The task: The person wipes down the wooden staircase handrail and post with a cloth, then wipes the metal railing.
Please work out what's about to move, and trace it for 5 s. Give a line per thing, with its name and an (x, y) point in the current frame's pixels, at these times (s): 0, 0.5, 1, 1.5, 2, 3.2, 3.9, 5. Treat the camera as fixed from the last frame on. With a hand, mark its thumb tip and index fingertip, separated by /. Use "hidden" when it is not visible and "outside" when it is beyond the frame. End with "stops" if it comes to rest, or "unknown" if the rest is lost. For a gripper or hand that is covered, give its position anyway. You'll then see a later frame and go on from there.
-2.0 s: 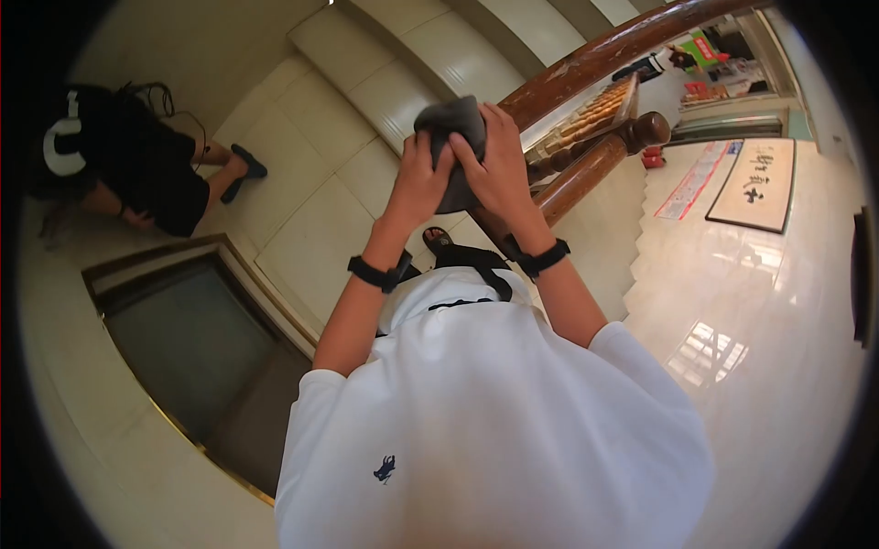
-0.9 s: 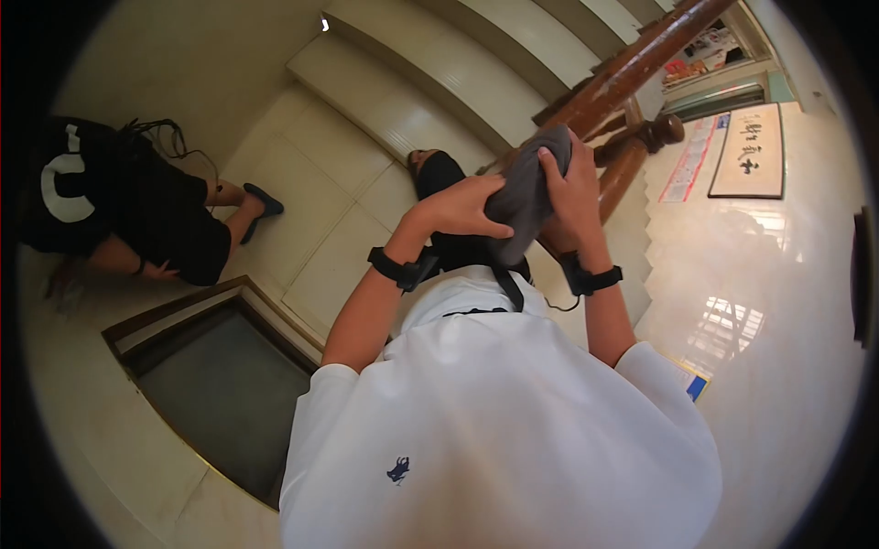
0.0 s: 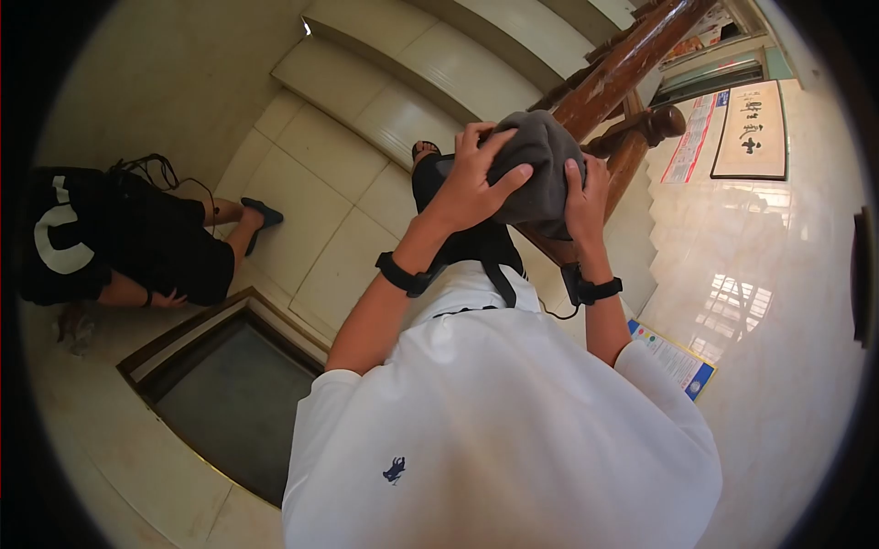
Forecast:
gray and yellow cleaning cloth: (538, 170) (542, 191) (533, 184) (537, 165) (540, 180) (549, 173) (537, 181) (528, 176)
left hand: (529, 179)/(509, 133) (537, 214)/(529, 165) (536, 230)/(530, 176) (547, 199)/(528, 146) (527, 234)/(534, 185) (551, 223)/(550, 152) (558, 198)/(550, 128) (514, 206)/(512, 156)
right hand: (571, 164)/(577, 157) (580, 207)/(585, 189) (557, 208)/(581, 180) (559, 157)/(563, 143) (563, 186)/(568, 155) (559, 164)/(561, 145) (555, 150)/(547, 134) (518, 191)/(535, 152)

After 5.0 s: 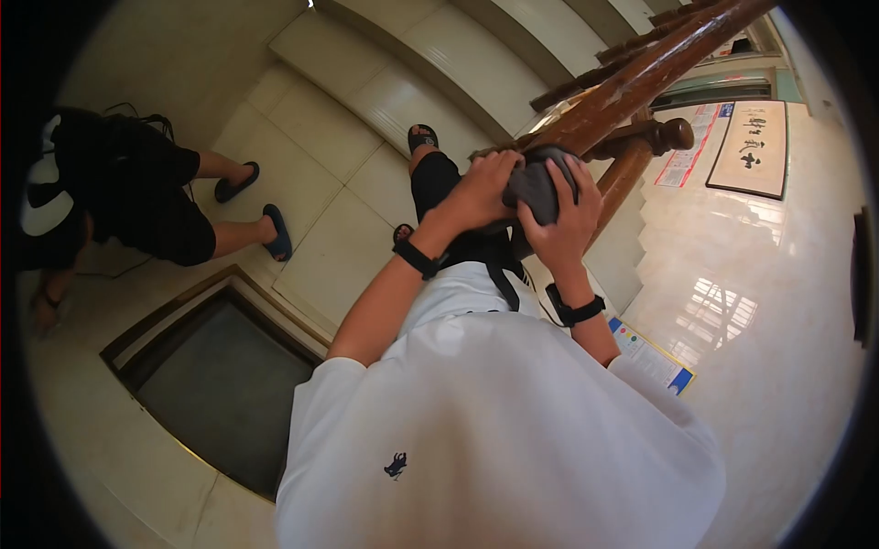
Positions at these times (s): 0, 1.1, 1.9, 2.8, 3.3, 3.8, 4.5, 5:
gray and yellow cleaning cloth: (538, 185) (540, 195) (546, 200) (539, 206) (546, 206) (554, 195) (558, 198) (542, 225)
left hand: (519, 212)/(523, 161) (533, 247)/(520, 176) (530, 236)/(524, 171) (502, 207)/(504, 190) (532, 202)/(552, 167) (557, 241)/(546, 151) (570, 207)/(571, 166) (529, 151)/(527, 169)
right hand: (527, 201)/(550, 164) (557, 186)/(569, 162) (547, 219)/(586, 193) (550, 220)/(584, 198) (572, 151)/(561, 155) (558, 132)/(564, 132) (557, 136)/(569, 126) (560, 241)/(591, 184)

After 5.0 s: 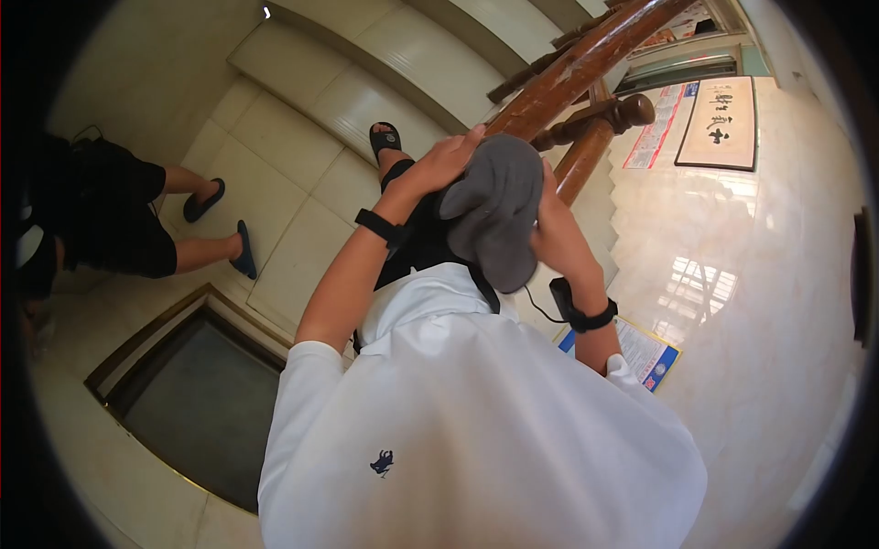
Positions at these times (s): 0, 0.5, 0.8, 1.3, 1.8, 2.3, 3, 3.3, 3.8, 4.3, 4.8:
gray and yellow cleaning cloth: (497, 206) (488, 180) (498, 174) (498, 181) (490, 182) (489, 179) (509, 176) (494, 162) (505, 177) (500, 155) (502, 176)
left hand: (478, 134)/(480, 154) (499, 117)/(504, 116) (514, 180)/(511, 133) (495, 127)/(487, 117) (469, 125)/(485, 131) (506, 181)/(486, 131) (512, 207)/(505, 135) (494, 210)/(535, 167) (472, 200)/(485, 132) (466, 158)/(488, 124) (484, 247)/(503, 189)
right hand: (516, 219)/(542, 158) (505, 207)/(505, 124) (516, 165)/(510, 123) (542, 126)/(536, 118) (474, 156)/(504, 127) (505, 166)/(527, 138) (516, 186)/(531, 166) (494, 214)/(532, 179) (483, 222)/(547, 158) (480, 179)/(525, 123) (537, 193)/(541, 182)

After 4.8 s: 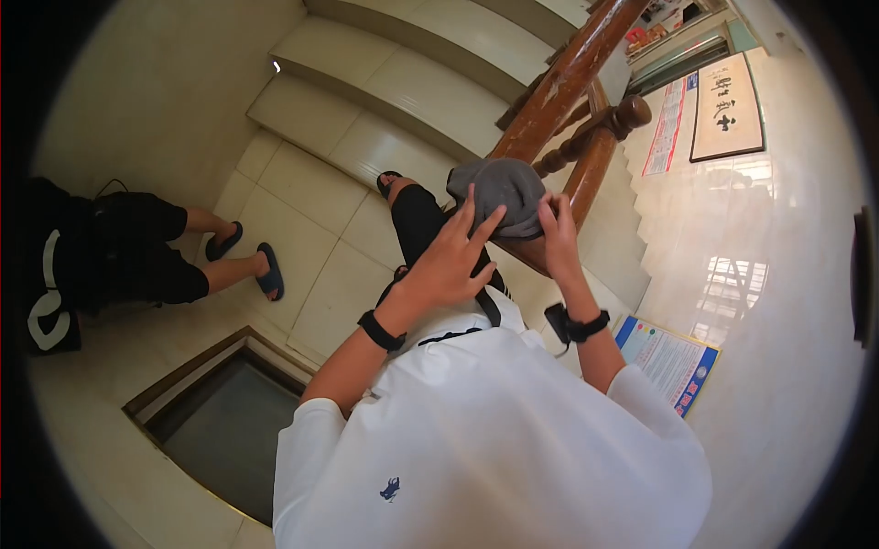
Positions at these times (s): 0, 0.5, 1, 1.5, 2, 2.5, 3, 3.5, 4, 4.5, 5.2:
gray and yellow cleaning cloth: (501, 196) (505, 194) (512, 191) (507, 219) (524, 225) (543, 232) (507, 236) (480, 241) (495, 238) (480, 237) (478, 226)
left hand: (493, 264)/(502, 207) (507, 188)/(516, 171) (467, 249)/(483, 253) (489, 258)/(494, 240) (495, 266)/(509, 240) (521, 271)/(530, 241) (504, 262)/(507, 245) (495, 264)/(497, 250) (497, 270)/(508, 238) (486, 266)/(492, 242) (476, 256)/(483, 232)
right hand: (536, 207)/(541, 197) (537, 167)/(517, 147) (496, 230)/(538, 192) (533, 261)/(530, 236) (514, 260)/(525, 231) (531, 270)/(546, 238) (506, 237)/(509, 219) (503, 241)/(508, 218) (504, 231)/(507, 220) (495, 230)/(500, 216) (491, 221)/(499, 203)

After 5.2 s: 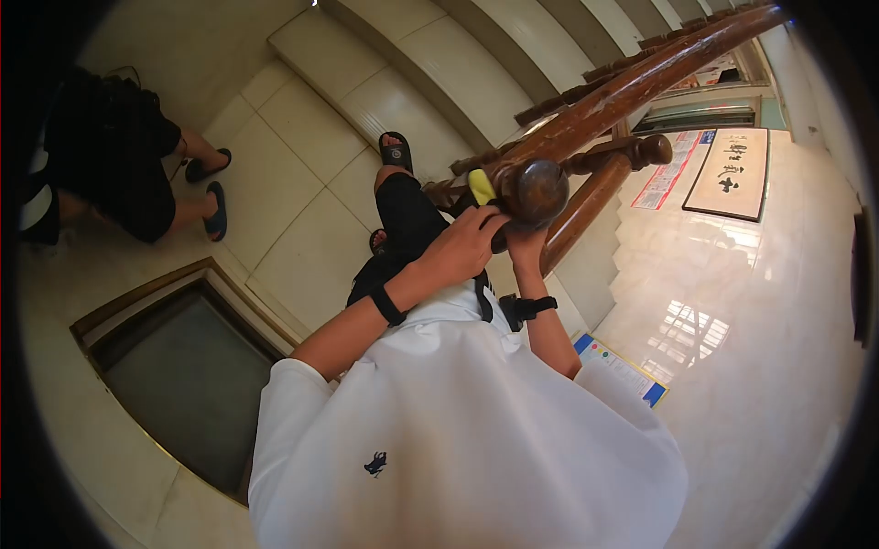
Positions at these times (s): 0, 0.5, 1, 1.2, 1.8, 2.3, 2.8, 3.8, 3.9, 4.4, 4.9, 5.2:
gray and yellow cleaning cloth: (494, 213) (510, 225) (490, 207) (501, 222) (498, 220) (500, 223) (522, 227) (501, 219) (500, 223) (518, 226) (492, 209) (492, 210)
left hand: (488, 242)/(502, 220) (471, 229)/(479, 219) (475, 236)/(480, 215) (473, 245)/(483, 220) (472, 235)/(472, 215) (473, 215)/(474, 193) (483, 210)/(487, 192) (482, 195)/(482, 168) (484, 197)/(483, 172) (483, 204)/(476, 189) (485, 171)/(478, 166) (484, 183)/(480, 176)
right hand: (505, 211)/(518, 196) (492, 230)/(514, 213) (494, 219)/(516, 197) (508, 223)/(522, 197) (499, 215)/(515, 185) (507, 218)/(526, 191) (522, 220)/(539, 198) (491, 217)/(510, 184) (496, 215)/(519, 186) (520, 214)/(541, 192) (494, 216)/(510, 185) (503, 221)/(518, 196)

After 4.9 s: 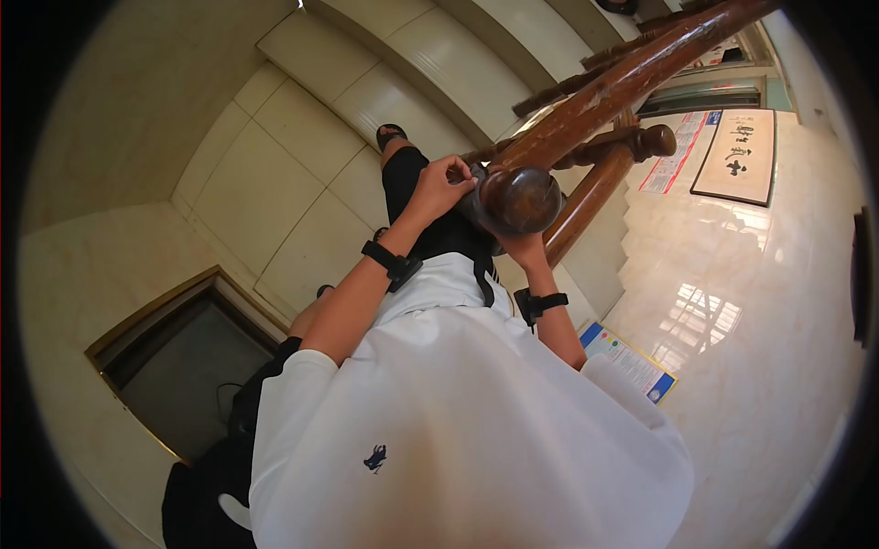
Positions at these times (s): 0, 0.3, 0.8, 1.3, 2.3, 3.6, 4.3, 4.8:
gray and yellow cleaning cloth: (483, 217) (484, 217) (483, 222) (502, 235) (494, 232) (554, 188) (514, 225) (540, 203)
left hand: (474, 179)/(467, 174) (474, 191)/(469, 184) (473, 187)/(469, 179) (471, 203)/(472, 191) (473, 207)/(473, 192) (546, 204)/(536, 171) (469, 239)/(538, 195) (563, 176)/(537, 167)
right hand: (487, 223)/(502, 190) (497, 227)/(512, 200) (488, 226)/(507, 197) (504, 227)/(517, 203) (508, 231)/(524, 204) (555, 175)/(552, 164) (465, 259)/(510, 232) (552, 194)/(554, 174)

